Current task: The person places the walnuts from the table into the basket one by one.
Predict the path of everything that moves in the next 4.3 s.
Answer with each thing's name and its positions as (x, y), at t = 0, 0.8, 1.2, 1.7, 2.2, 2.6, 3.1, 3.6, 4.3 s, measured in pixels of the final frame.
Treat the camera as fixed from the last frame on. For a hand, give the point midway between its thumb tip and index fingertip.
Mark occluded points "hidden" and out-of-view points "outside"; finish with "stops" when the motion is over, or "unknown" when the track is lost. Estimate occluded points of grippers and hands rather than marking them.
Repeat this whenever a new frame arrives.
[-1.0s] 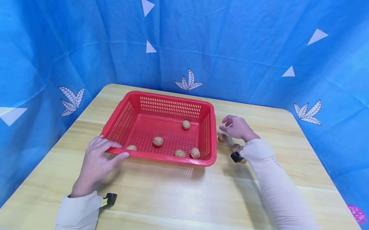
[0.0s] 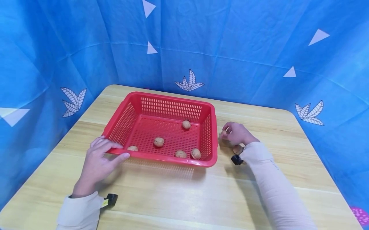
walnut: (223, 135) (220, 115) (209, 114) (196, 115) (182, 149) stops
right hand: (220, 134) (215, 116) (205, 115) (192, 115) (190, 116) (199, 115) (216, 117) (233, 129) (242, 148)

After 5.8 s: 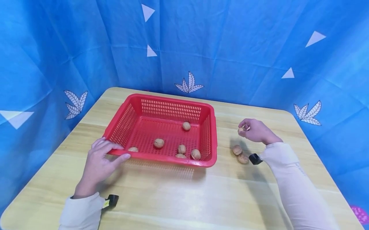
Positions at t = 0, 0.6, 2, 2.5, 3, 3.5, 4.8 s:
walnut: (241, 131) (226, 121) (191, 121) (187, 128) (172, 149) stops
right hand: (237, 130) (222, 122) (186, 121) (182, 124) (188, 121) (209, 121) (228, 148)

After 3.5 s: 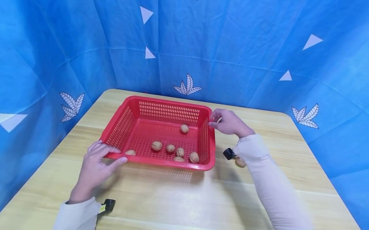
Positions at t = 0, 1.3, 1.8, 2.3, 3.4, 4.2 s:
walnut: hidden (234, 153) (234, 148) (234, 138) (220, 120) (204, 120)
right hand: (208, 123) (227, 150) (228, 144) (227, 137) (215, 119) (198, 119)

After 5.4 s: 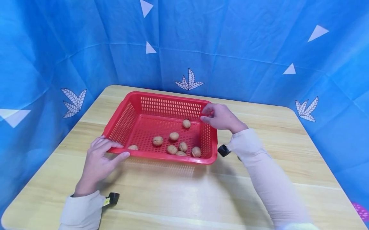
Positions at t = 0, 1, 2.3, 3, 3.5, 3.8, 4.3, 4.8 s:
walnut: (243, 157) (243, 157) (243, 147) (238, 131) (231, 120) (222, 116) (211, 112) (198, 113)
right hand: (200, 117) (234, 138) (237, 145) (233, 129) (225, 119) (218, 116) (205, 113) (192, 113)

